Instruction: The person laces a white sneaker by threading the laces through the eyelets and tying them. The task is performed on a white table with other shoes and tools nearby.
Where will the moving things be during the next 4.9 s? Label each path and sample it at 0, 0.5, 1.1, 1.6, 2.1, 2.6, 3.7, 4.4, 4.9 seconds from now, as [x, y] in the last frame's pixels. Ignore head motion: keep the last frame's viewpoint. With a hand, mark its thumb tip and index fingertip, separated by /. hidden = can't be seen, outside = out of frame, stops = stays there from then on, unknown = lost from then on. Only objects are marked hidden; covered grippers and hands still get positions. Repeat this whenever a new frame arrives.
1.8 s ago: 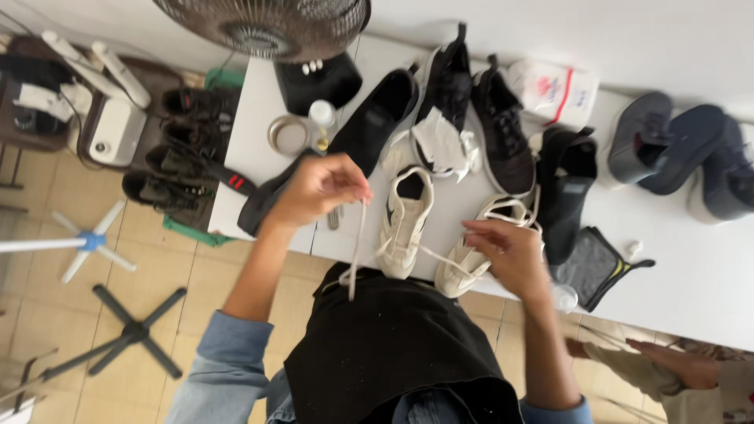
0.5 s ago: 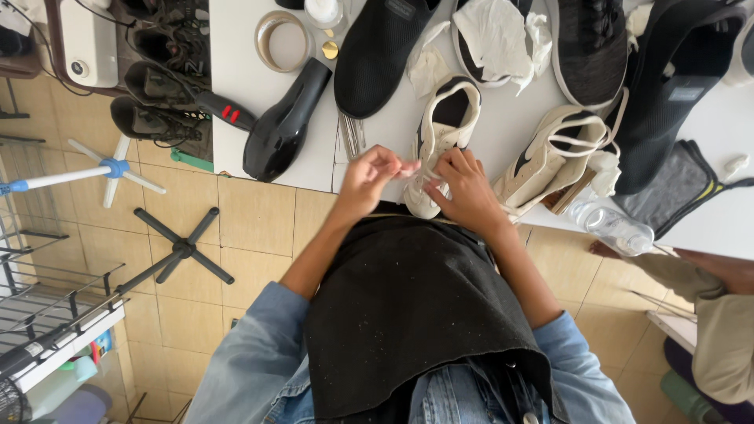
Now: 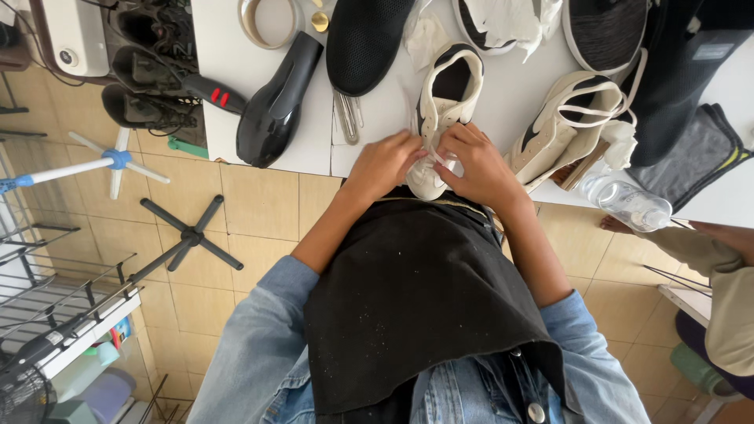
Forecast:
white shoelace: [432, 155] [438, 157] [431, 159] [431, 163] [427, 164] [424, 160] [444, 171] stops
left hand: [427, 153]/[419, 153] [432, 156]/[418, 155] [408, 163]/[398, 177] [422, 158]/[416, 155] [419, 159]/[410, 156] [423, 158]/[399, 147] [425, 166]/[422, 169] [420, 189]/[428, 149] [443, 175]/[442, 169]
right hand: [436, 167]/[444, 159] [452, 163]/[444, 155] [454, 162]/[444, 152] [442, 160]/[445, 159] [435, 147]/[447, 159] [440, 149]/[439, 135] [492, 174]/[490, 172] [462, 169]/[460, 167] [447, 172]/[442, 167]

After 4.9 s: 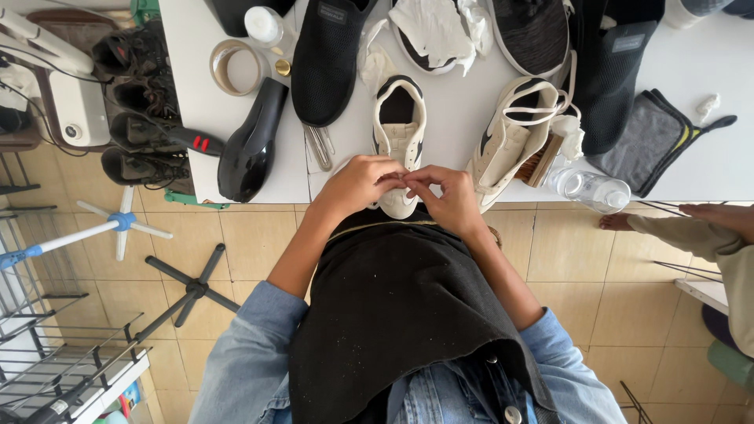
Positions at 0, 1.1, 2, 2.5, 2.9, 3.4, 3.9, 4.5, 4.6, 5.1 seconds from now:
white shoelace: [403, 179] [410, 176] [415, 180] [424, 176] [425, 171] [404, 182] [402, 187] [434, 336] outside [450, 403]
left hand: [406, 186]/[404, 181] [404, 180]/[408, 162] [407, 186]/[412, 170] [401, 185]/[426, 165] [398, 186]/[421, 169] [382, 179]/[377, 178] [368, 230]/[383, 249] [374, 274]/outside [278, 274]/outside unknown
right hand: [407, 182]/[401, 177] [438, 174]/[439, 175] [418, 188]/[436, 171] [447, 163]/[459, 146] [463, 168]/[470, 173] [429, 178]/[438, 183] [464, 220]/[447, 218] [626, 348]/[599, 373] [599, 345]/[617, 369] [721, 235]/outside

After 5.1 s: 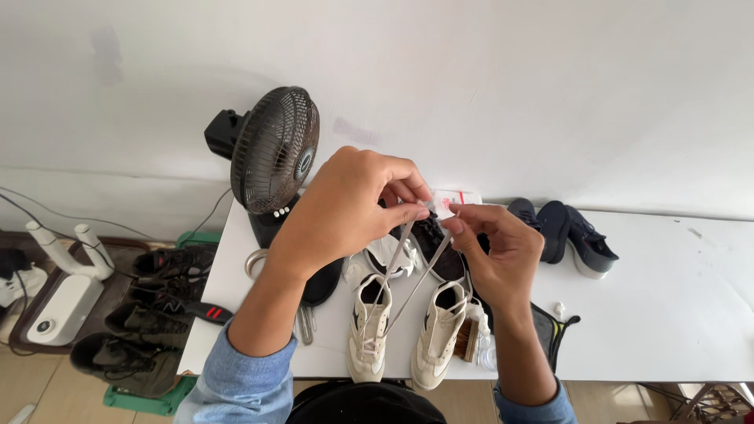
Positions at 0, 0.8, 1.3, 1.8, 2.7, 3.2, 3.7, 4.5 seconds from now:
white shoelace: [406, 289] [419, 275] [358, 331] [369, 349] [366, 345] [360, 342] [362, 347] [357, 343]
left hand: [429, 217]/[430, 209] [447, 217]/[441, 210] [349, 322]/[352, 319] [366, 344]/[356, 331] [361, 338]/[358, 328] [326, 337]/[331, 343] [356, 341]/[351, 348] [334, 362]/[328, 366]
right hand: [449, 220]/[454, 210] [470, 207]/[474, 220] [444, 262]/[449, 257] [372, 339]/[375, 336] [364, 336]/[368, 338] [371, 348]/[368, 332] [371, 349]/[362, 333] [374, 344]/[370, 341]

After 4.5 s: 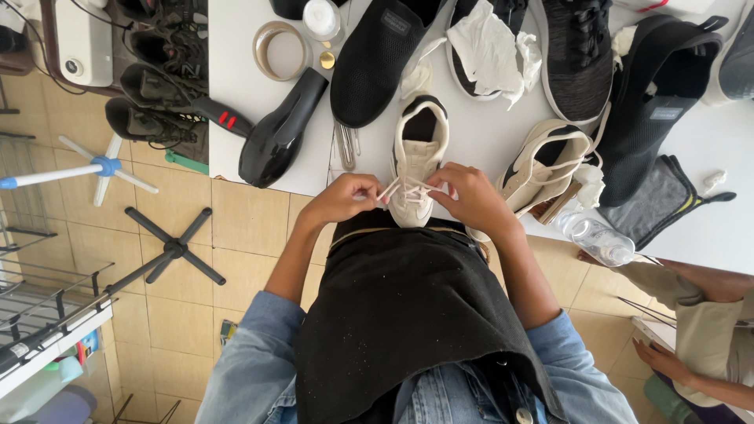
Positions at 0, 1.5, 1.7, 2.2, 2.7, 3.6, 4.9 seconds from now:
white sneaker with black trim: [418, 160] [432, 169] [434, 178] [434, 178] [442, 170] [428, 166] [427, 165]
white shoelace: [410, 188] [411, 187] [420, 236] [423, 202] [438, 205] [421, 192] [423, 191]
left hand: [378, 205]/[371, 210] [399, 185]/[389, 186] [423, 229]/[440, 208] [385, 211]/[386, 199] [447, 219]/[450, 202] [429, 173]/[427, 175] [428, 175]/[425, 177]
right hand: [432, 194]/[428, 189] [412, 203]/[407, 205] [434, 249]/[426, 248] [467, 205]/[467, 201] [448, 209]/[443, 204] [454, 169]/[457, 157] [433, 187]/[442, 182]

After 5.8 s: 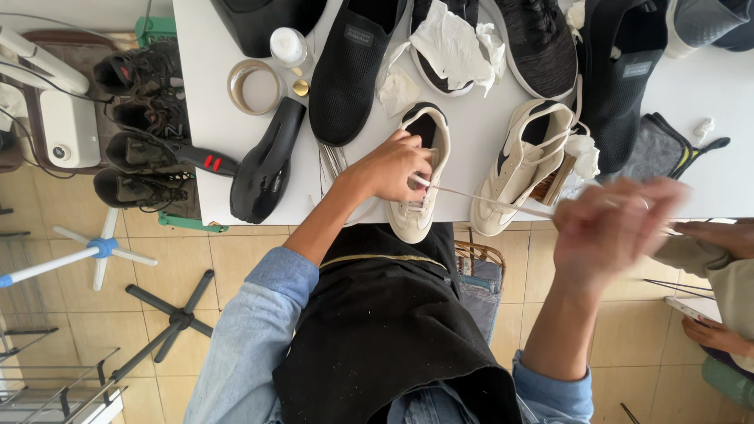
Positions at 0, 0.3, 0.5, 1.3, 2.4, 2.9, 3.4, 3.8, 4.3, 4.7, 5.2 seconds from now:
white shoelace: [459, 194] [421, 194] [434, 188] [416, 198] hidden [507, 327] [527, 339] [545, 357] [499, 394] [418, 218] [412, 209]
left hand: [424, 196]/[419, 191] [418, 208]/[409, 195] [412, 204]/[405, 197] [395, 189]/[388, 187] [451, 264]/[493, 331] [656, 263]/[650, 235] [700, 285]/[689, 253] [753, 323]/[753, 303] outside [383, 220]/[390, 217] [413, 194]/[401, 181]
right hand: [636, 200]/[645, 191] [430, 188]/[441, 190] [462, 200]/[456, 211] [447, 195]/[452, 198] [581, 289]/[564, 285] [676, 201]/[701, 222] outside outside outside [478, 191]/[479, 181] [419, 191]/[425, 196]

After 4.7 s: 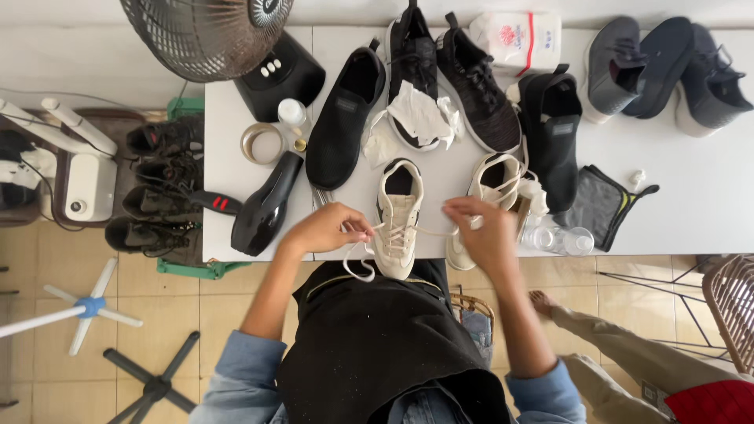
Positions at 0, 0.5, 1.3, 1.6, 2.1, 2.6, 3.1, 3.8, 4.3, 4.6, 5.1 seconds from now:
white shoelace: [396, 236] [394, 236] [392, 235] [392, 232] [392, 236] [380, 237] [394, 232] [388, 230] [392, 235] [393, 232] [391, 226]
left hand: [366, 238]/[372, 236] [394, 224]/[384, 213] [389, 224]/[383, 212] [383, 217]/[385, 211] [388, 219]/[387, 212] [348, 265]/[348, 274] [380, 226]/[372, 233] [388, 223]/[364, 204] [385, 219]/[379, 222] [371, 218]/[366, 227] [370, 229]/[357, 228]
right hand: [445, 211]/[445, 204] [399, 220]/[404, 225] [396, 218]/[399, 219] [397, 217]/[399, 219] [393, 220]/[397, 218] [400, 242]/[406, 232] [410, 234]/[409, 231] [397, 240]/[406, 237] [396, 229]/[401, 229] [406, 224]/[412, 228] [411, 219]/[407, 220]

